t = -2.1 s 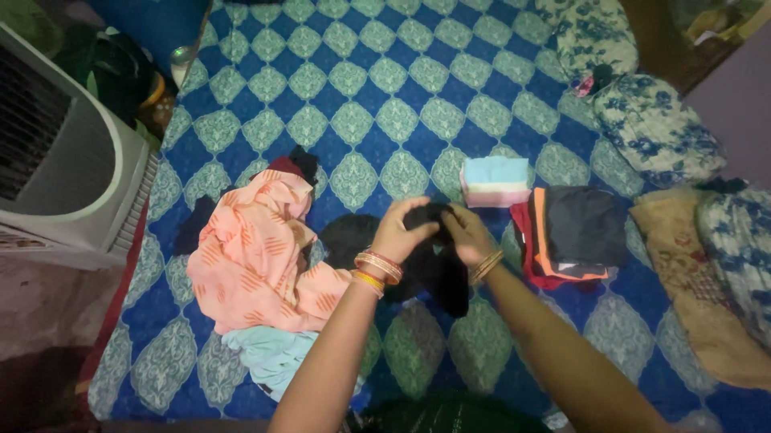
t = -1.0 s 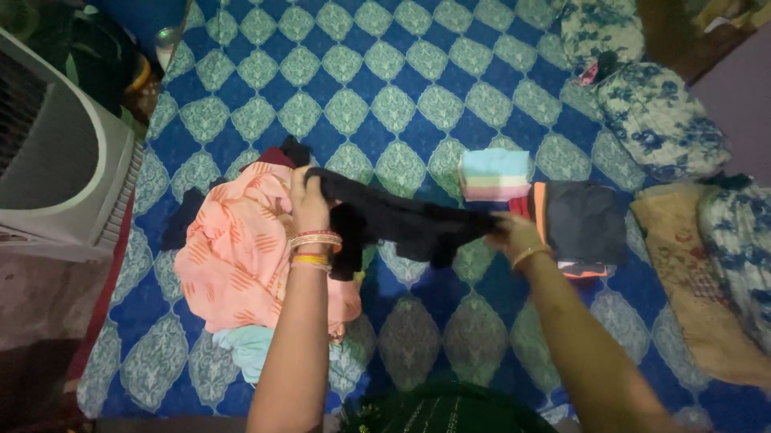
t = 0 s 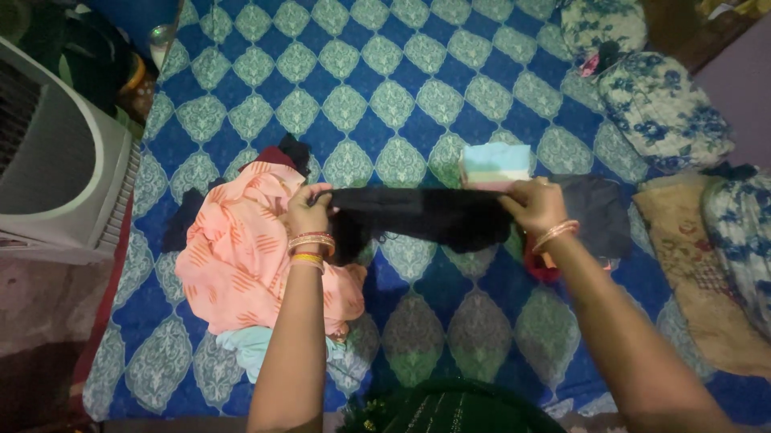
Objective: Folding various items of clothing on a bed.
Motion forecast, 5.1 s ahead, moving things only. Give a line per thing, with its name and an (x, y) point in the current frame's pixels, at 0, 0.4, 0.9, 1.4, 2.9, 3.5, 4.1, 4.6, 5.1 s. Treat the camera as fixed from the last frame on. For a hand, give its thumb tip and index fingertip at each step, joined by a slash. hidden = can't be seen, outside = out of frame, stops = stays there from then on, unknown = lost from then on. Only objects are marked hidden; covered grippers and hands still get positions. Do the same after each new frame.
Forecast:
black garment: (419, 215) (402, 226) (428, 239) (459, 216) (446, 258) (451, 271) (464, 236) (449, 224) (422, 251)
left hand: (329, 193)/(330, 187) (337, 195)/(331, 179) (360, 205)/(359, 198) (443, 247)/(441, 224) (412, 248)/(409, 232) (408, 276)/(412, 257) (397, 279)/(396, 261) (359, 236)/(355, 219) (387, 216)/(380, 207)
right hand: (500, 200)/(514, 198) (487, 247)/(451, 214) (463, 272)/(450, 215) (454, 226)/(497, 185) (428, 233)/(431, 219) (439, 238)/(434, 221) (489, 196)/(484, 187) (524, 195)/(526, 185) (517, 258)/(504, 243)

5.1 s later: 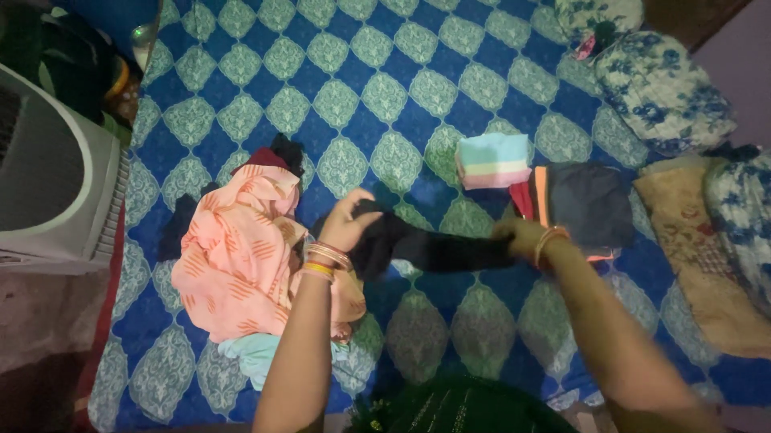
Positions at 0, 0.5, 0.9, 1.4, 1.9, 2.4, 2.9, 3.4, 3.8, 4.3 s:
black garment: (416, 247) (405, 275) (417, 258) (437, 246) (441, 215) (428, 218) (422, 226) (441, 263) (435, 257) (448, 240)
left hand: (378, 213)/(370, 204) (432, 251)/(426, 238) (373, 223)/(373, 210) (381, 224)/(382, 212) (449, 274)/(446, 254) (393, 257)/(426, 272) (417, 220)/(407, 219) (425, 268)/(428, 242) (399, 268)/(376, 247) (442, 266)/(424, 225)
right hand: (511, 250)/(497, 235) (432, 283)/(431, 276) (444, 271)/(433, 239) (453, 256)/(451, 220) (442, 241)/(468, 201) (441, 232)/(472, 188) (479, 238)/(478, 231) (494, 252)/(461, 251) (474, 256)/(469, 239) (444, 254)/(441, 243)

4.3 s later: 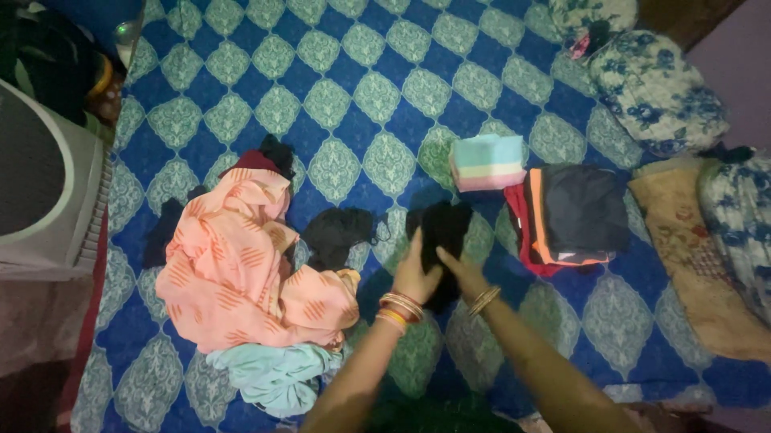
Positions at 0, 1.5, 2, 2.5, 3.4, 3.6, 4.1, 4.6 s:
black garment: (441, 241) (626, 188) (641, 157) (648, 151) (552, 194) stops
peach patterned saree: (235, 267) (235, 267) (235, 267) (235, 267) (235, 267) (235, 267) (249, 265) (309, 251)
left hand: (436, 267)/(416, 225) (549, 221)/(538, 188) (552, 217)/(540, 193) (501, 232)/(508, 231) (391, 297)/(383, 282) (334, 297)/(311, 280) (296, 304)/(293, 289) (424, 273)/(427, 258)
right hand: (438, 254)/(435, 242) (595, 224)/(613, 217) (589, 218)/(621, 191) (551, 223)/(571, 195) (448, 287)/(441, 252) (425, 284)/(413, 251) (395, 291)/(382, 265) (388, 262)/(387, 242)

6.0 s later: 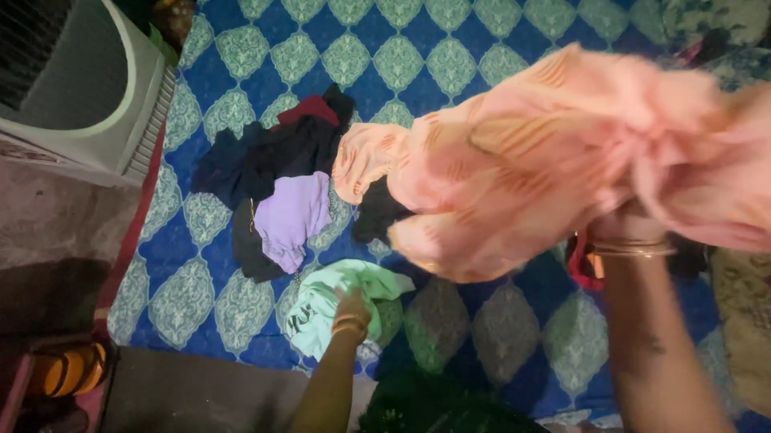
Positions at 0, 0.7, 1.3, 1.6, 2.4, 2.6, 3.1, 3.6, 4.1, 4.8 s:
peach patterned saree: (554, 162) (487, 206) (479, 190) (463, 197) (437, 243) (444, 244) (475, 226) (462, 234) (465, 253) (451, 237)
mint green garment: (337, 306) (366, 238) (339, 188) (342, 205) stops
left hand: (362, 311)/(361, 288) (342, 216)/(327, 194) (389, 200)/(387, 155) (408, 228)/(418, 180) (437, 212)/(442, 208) (428, 217)/(431, 194) (289, 127)/(284, 112) (293, 140)/(287, 125) (462, 212)/(461, 192) (311, 107)/(313, 118)
right hand: (551, 267)/(540, 254) (514, 215)/(498, 204) (509, 178)/(493, 164) (495, 168)/(474, 159) (438, 242)/(437, 218) (473, 208)/(464, 192) (687, 144)/(702, 134) (660, 200)/(680, 192) (506, 195)/(493, 186) (546, 228)/(547, 228)

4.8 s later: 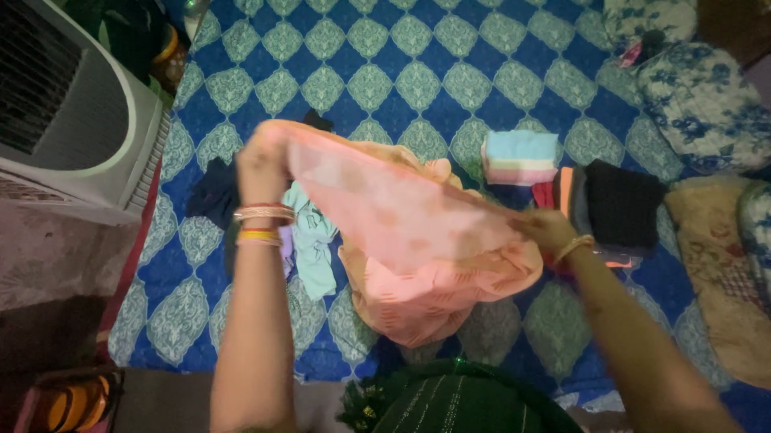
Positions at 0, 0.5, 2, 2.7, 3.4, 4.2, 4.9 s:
peach patterned saree: (416, 235) (434, 250) (412, 235) (423, 246) (421, 250) (420, 247) (408, 233)
left hand: (280, 133)/(284, 144) (438, 225)/(439, 190) (157, 175)/(169, 182) (413, 221)/(409, 210) (442, 241)/(450, 219) (380, 184)/(370, 188) (302, 157)/(296, 169)
right hand: (512, 224)/(514, 225) (476, 218)/(467, 211) (631, 192)/(629, 185) (482, 200)/(476, 202) (448, 223)/(443, 220) (486, 201)/(487, 192) (521, 185)/(531, 181)

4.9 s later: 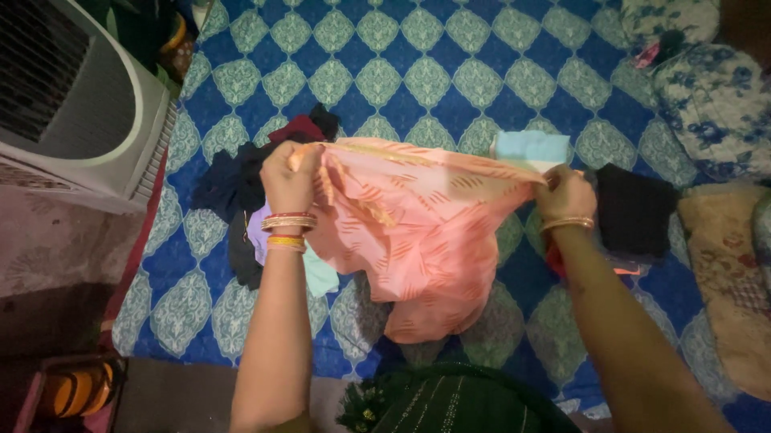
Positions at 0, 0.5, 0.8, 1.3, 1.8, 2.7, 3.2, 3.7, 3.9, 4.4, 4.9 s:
peach patterned saree: (419, 226) (419, 226) (417, 219) (404, 212) (419, 229) (414, 237) (445, 234) (437, 237) (429, 232) (448, 241) (447, 237)
left hand: (317, 146)/(311, 158) (278, 154)/(271, 165) (208, 149)/(202, 156) (118, 176)/(122, 190) (341, 199)/(341, 202) (265, 167)/(265, 174) (442, 257)/(445, 232) (382, 190)/(376, 193) (345, 169)/(338, 183) (470, 228)/(460, 206) (426, 173)/(416, 179)
right hand: (535, 182)/(546, 179) (512, 206)/(516, 187) (560, 170)/(562, 154) (606, 176)/(624, 151) (512, 225)/(510, 193) (497, 245)/(505, 247) (444, 239)/(440, 238) (488, 238)/(490, 243) (510, 239)/(509, 243) (467, 214)/(467, 217) (498, 208)/(498, 213)

